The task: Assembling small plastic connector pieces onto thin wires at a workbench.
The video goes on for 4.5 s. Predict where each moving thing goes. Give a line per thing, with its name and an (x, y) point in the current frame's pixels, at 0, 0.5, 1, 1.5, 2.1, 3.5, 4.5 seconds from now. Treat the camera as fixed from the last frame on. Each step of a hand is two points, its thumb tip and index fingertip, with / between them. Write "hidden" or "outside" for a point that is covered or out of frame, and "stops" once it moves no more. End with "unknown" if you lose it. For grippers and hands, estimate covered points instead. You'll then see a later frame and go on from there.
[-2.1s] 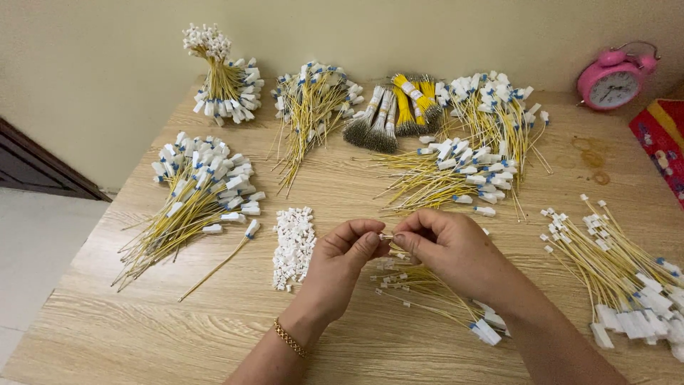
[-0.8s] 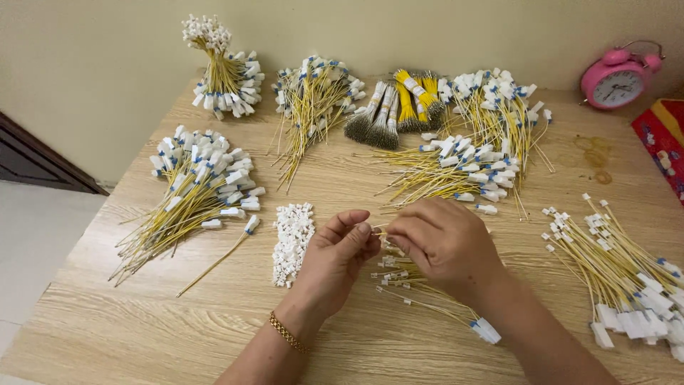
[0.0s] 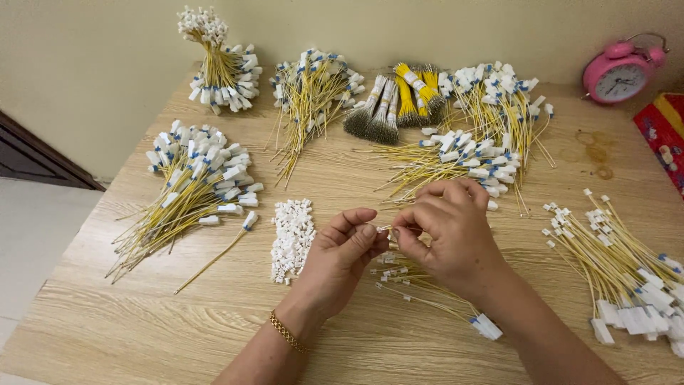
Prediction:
yellow wire pair with white plug: hidden hidden hidden (444, 196) (424, 214) (371, 233) (383, 215)
left hand: (369, 231)/(374, 215) (371, 233)/(374, 217) (388, 245)/(396, 236) (399, 237)/(394, 209) (366, 232)/(369, 234) (357, 236)/(358, 238) (312, 209)/(310, 207)
right hand: (395, 234)/(400, 231) (392, 238)/(394, 237) (429, 214)/(420, 215) (493, 202)/(497, 195) (474, 221)/(470, 207) (384, 241)/(380, 235) (396, 226)/(391, 224)

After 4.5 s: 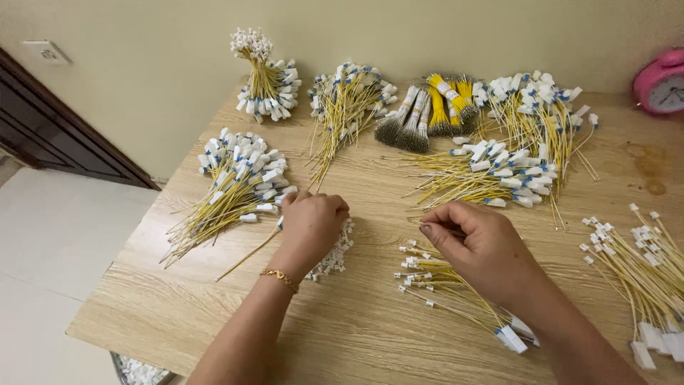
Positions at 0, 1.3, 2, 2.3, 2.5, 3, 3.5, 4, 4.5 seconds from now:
yellow wire pair with white plug: (417, 222) (416, 229) (418, 233) (418, 233) (423, 234) (421, 239) (424, 241) (427, 241) (451, 247)
left hand: (346, 214)/(344, 212) (366, 223)/(365, 218) (411, 239)/(411, 234) (413, 239)/(411, 232) (405, 235)/(408, 224) (402, 237)/(408, 224) (404, 239)/(404, 228) (405, 243)/(407, 231) (411, 243)/(411, 234)
right hand: (430, 234)/(425, 231) (430, 242)/(421, 244) (428, 243)/(424, 243) (428, 244)/(426, 244) (430, 244)/(428, 244) (432, 250)/(430, 255) (430, 249)/(430, 256) (432, 250)/(434, 255) (431, 253)/(435, 257)

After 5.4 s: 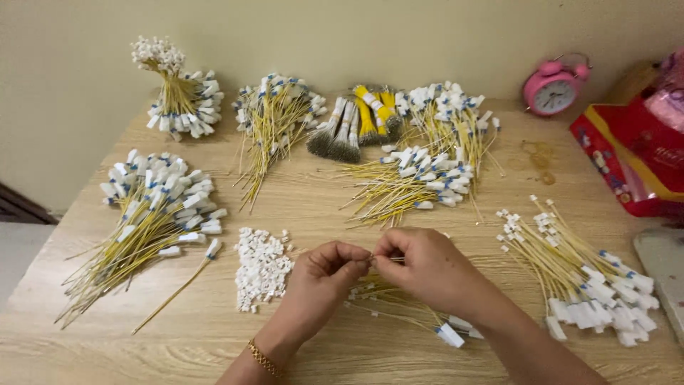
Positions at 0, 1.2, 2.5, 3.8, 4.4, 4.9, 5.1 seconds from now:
yellow wire pair with white plug: hidden (384, 187) (353, 238) (351, 243) (380, 249) stops
left hand: (364, 267)/(370, 262) (364, 242)/(341, 195) (340, 251)/(347, 241) (331, 252)/(328, 246) (336, 253)/(344, 242) (333, 254)/(341, 244) (334, 257)/(344, 250)
right hand: (380, 267)/(382, 269) (428, 190)/(430, 187) (359, 244)/(353, 245) (360, 254)/(363, 255) (359, 261)/(368, 266) (360, 262)/(369, 267) (366, 262)/(365, 267)

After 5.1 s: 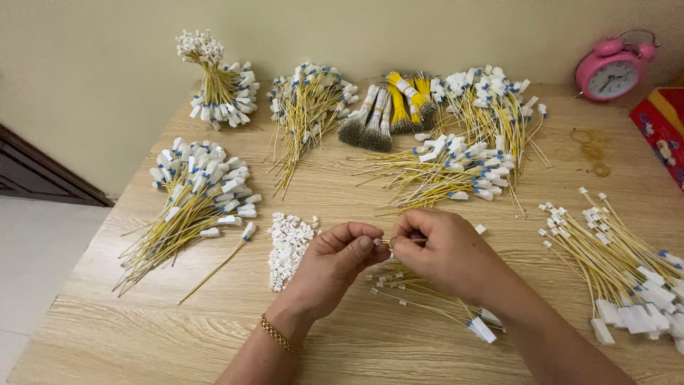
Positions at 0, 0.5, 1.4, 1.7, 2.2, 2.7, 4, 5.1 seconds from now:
yellow wire pair with white plug: (414, 240) (412, 243) (387, 244) (388, 242) hidden hidden hidden hidden
left hand: (369, 242)/(379, 236) (371, 244)/(379, 238) (374, 247)/(379, 237) (372, 245)/(379, 238) (389, 251)/(392, 246) (377, 243)/(383, 229) (361, 239)/(371, 239) (362, 248)/(366, 245)
right hand: (400, 248)/(399, 253) (399, 249)/(404, 257) (393, 250)/(393, 258) (392, 250)/(392, 257) (439, 212)/(440, 222) (457, 158)/(456, 156) (380, 241)/(377, 242) (386, 250)/(379, 254)

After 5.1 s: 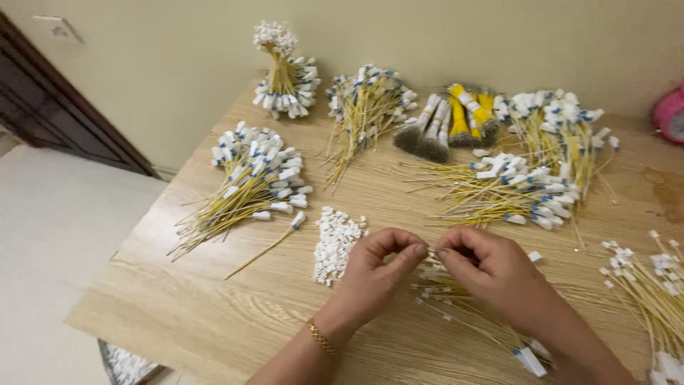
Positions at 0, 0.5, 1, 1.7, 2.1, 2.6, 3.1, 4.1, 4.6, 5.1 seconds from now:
yellow wire pair with white plug: (435, 252) (443, 238) (447, 237) (452, 241) (451, 241) (443, 239) (446, 237) (475, 252) stops
left hand: (422, 253)/(425, 251) (357, 206)/(360, 200) (371, 213)/(359, 217) (431, 240)/(436, 229) (436, 249)/(441, 243) (428, 239)/(435, 244) (431, 246)/(438, 243) (432, 248)/(439, 242) (429, 248)/(438, 241) (434, 253)/(440, 243)
right hand: (445, 259)/(436, 262) (455, 250)/(451, 252) (459, 248)/(456, 256) (462, 248)/(457, 257) (461, 248)/(455, 254) (452, 249)/(447, 250) (456, 248)/(451, 251) (458, 257)/(456, 261) (461, 259)/(458, 262) (464, 259)/(462, 263)

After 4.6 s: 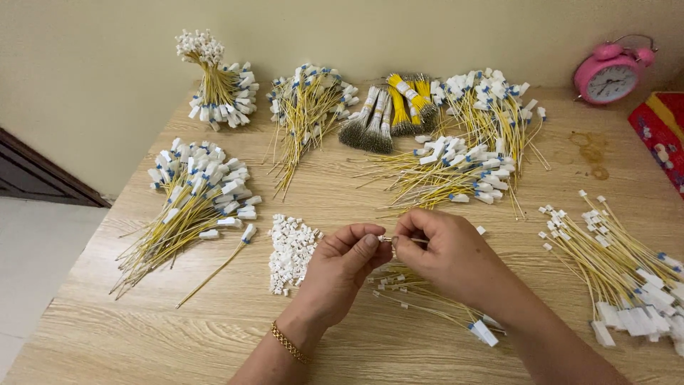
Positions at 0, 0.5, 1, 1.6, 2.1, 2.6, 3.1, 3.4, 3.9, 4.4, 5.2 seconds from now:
yellow wire pair with white plug: (415, 240) (415, 240) (394, 239) (388, 240) (393, 239) hidden hidden hidden hidden hidden hidden
pile of yellow wires with connectors on both ends: (431, 294) (431, 294) (431, 294) (431, 294) (431, 294) (431, 294) (457, 281) (445, 282) (423, 285) stops
pile of yellow wires with white and blue plugs: (447, 172) (447, 172) (447, 172) (447, 172) (447, 172) (447, 172) (447, 172) (447, 172) (447, 172) (456, 174) (459, 164)
left hand: (371, 241)/(380, 233) (377, 245)/(382, 234) (375, 243)/(380, 234) (377, 245)/(382, 237) (381, 243)/(386, 236) (379, 244)/(385, 234) (446, 321)/(424, 250) (413, 293)/(416, 258) (415, 299)/(409, 258) (462, 206)/(465, 173) (451, 216)/(459, 182)
right hand: (400, 247)/(399, 250) (402, 247)/(401, 251) (400, 247)/(397, 250) (392, 246)/(391, 253) (398, 245)/(393, 248) (444, 211)/(439, 213) (463, 225)/(437, 218) (472, 228)/(457, 221) (489, 228)/(511, 256) (505, 257)/(487, 246) outside

